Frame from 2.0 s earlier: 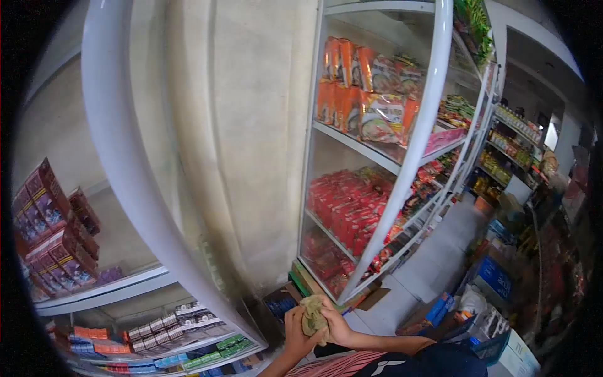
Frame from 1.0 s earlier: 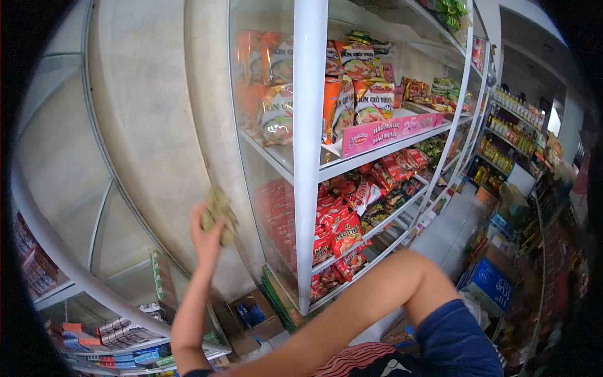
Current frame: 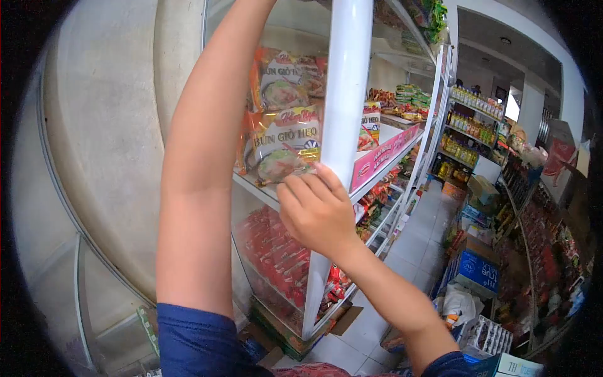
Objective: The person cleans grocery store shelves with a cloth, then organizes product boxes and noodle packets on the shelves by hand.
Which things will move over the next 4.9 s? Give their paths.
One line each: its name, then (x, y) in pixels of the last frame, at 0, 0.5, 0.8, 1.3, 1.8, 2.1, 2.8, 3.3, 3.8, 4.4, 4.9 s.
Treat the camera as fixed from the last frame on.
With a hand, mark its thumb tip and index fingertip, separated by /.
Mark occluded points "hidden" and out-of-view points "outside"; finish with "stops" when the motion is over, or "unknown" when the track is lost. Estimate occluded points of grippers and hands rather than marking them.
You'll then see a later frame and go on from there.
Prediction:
olive green cloth: (265, 19) (234, 40) (222, 49) (286, 124) (251, 221) (297, 259) (283, 306) (343, 344) (384, 295) (391, 249) (363, 234)

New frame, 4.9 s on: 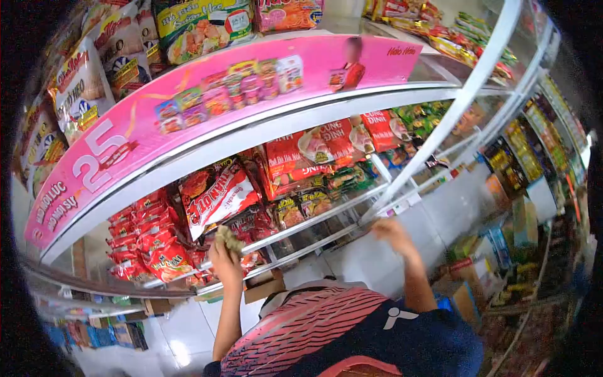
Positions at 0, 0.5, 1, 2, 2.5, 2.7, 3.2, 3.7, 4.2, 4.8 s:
olive green cloth: (229, 241) (249, 232) (290, 220) (229, 242) (229, 242) (242, 231) (299, 218) (310, 206) (349, 192) (345, 189)
left hand: (232, 252)/(222, 237) (254, 241)/(245, 233) (292, 222)/(282, 220) (236, 242)/(224, 244) (239, 242)/(230, 241) (251, 235)/(242, 235) (287, 219)/(275, 211) (264, 244)/(247, 233) (268, 252)/(251, 233) (263, 253)/(253, 235)
right hand: (375, 232)/(373, 233) (408, 148)/(417, 141) (403, 162)/(401, 159) (417, 150)/(421, 144) (416, 143)/(416, 139) (430, 154)/(430, 152) (304, 223)/(296, 209) (312, 208)/(315, 197) (345, 194)/(350, 186) (340, 191)/(340, 182)

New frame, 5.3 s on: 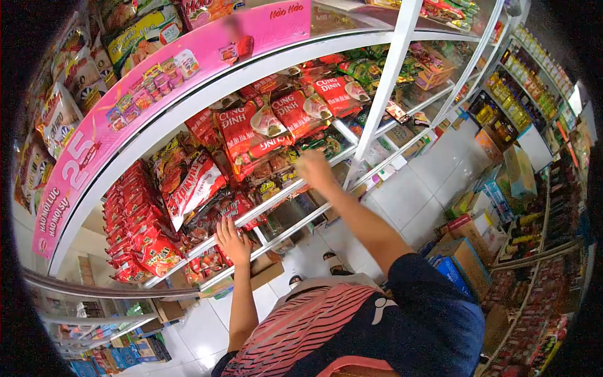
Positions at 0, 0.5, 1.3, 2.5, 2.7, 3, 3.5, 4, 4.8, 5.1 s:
olive green cloth: (303, 164) (279, 175) (331, 146) (325, 146) (296, 157) (321, 148) (298, 163) (285, 178) (334, 146) (283, 172)
right hand: (299, 170)/(301, 166) (279, 180)/(279, 176) (321, 149)/(324, 149) (318, 150)/(320, 147) (297, 159)/(298, 159) (312, 152)/(315, 153) (301, 165)/(297, 162) (279, 180)/(281, 176) (324, 151)/(325, 153) (280, 180)/(281, 178)

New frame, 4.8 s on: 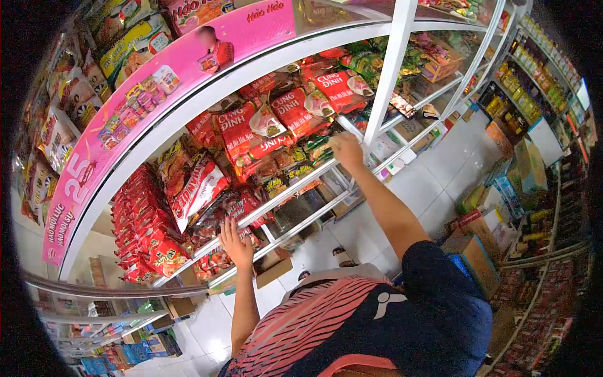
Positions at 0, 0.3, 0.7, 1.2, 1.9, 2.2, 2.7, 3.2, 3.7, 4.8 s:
olive green cloth: (336, 144) (285, 172) (310, 155) (320, 148) (272, 178) (332, 141) (324, 149) (309, 155) (311, 151) (327, 143)
left hand: (243, 236)/(233, 220) (230, 222)/(235, 222) (227, 222)/(234, 222) (228, 222)/(232, 221) (244, 211)/(238, 200) stops
right hand: (327, 149)/(328, 152) (283, 180)/(283, 178) (306, 156)/(307, 155) (316, 148)/(314, 147) (274, 178)/(275, 177) (328, 141)/(324, 135) (322, 151)/(321, 149) (306, 159)/(307, 159) (309, 158)/(307, 157) (324, 146)/(323, 144)

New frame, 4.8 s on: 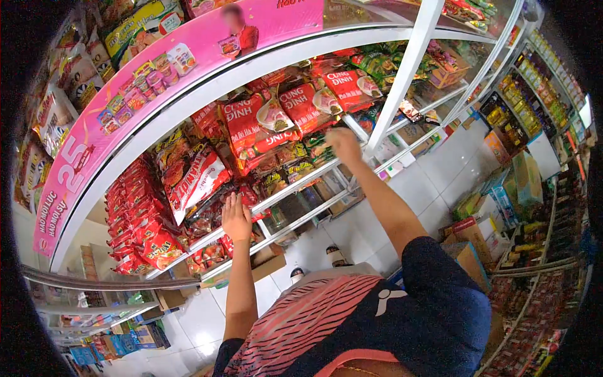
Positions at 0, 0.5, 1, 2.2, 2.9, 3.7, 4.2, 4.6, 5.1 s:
olive green cloth: (333, 141) (326, 149) (318, 157) (270, 187) (290, 166) (330, 143) (302, 159) (288, 167) (314, 150)
right hand: (329, 144)/(329, 142) (326, 152)/(324, 150) (318, 161)/(316, 159) (274, 191)/(271, 185) (289, 176)/(286, 170) (323, 147)/(324, 147) (305, 165)/(302, 163) (287, 175)/(286, 172) (309, 153)/(312, 152)

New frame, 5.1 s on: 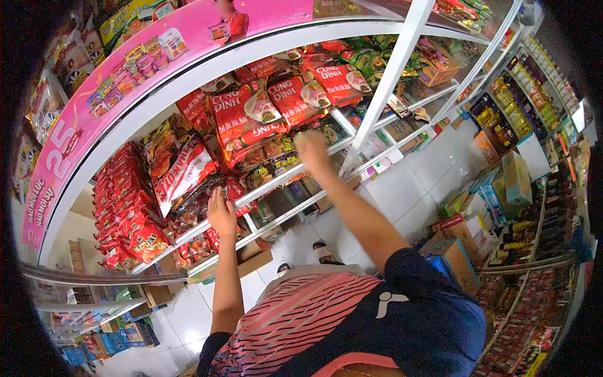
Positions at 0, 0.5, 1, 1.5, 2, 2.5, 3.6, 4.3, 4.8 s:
olive green cloth: (301, 142) (214, 199) (272, 167) (218, 197) (211, 203) (202, 217) (214, 216) (237, 217) (252, 199)
left hand: (227, 199)/(220, 187) (222, 203)/(214, 193) (280, 171)/(271, 160) (237, 193)/(225, 188) (224, 202)/(217, 197) (219, 209)/(212, 205) (228, 215)/(218, 208) (215, 210)/(220, 207) (233, 200)/(237, 196)
right hand: (296, 145)/(299, 145) (290, 158)/(295, 142) stops

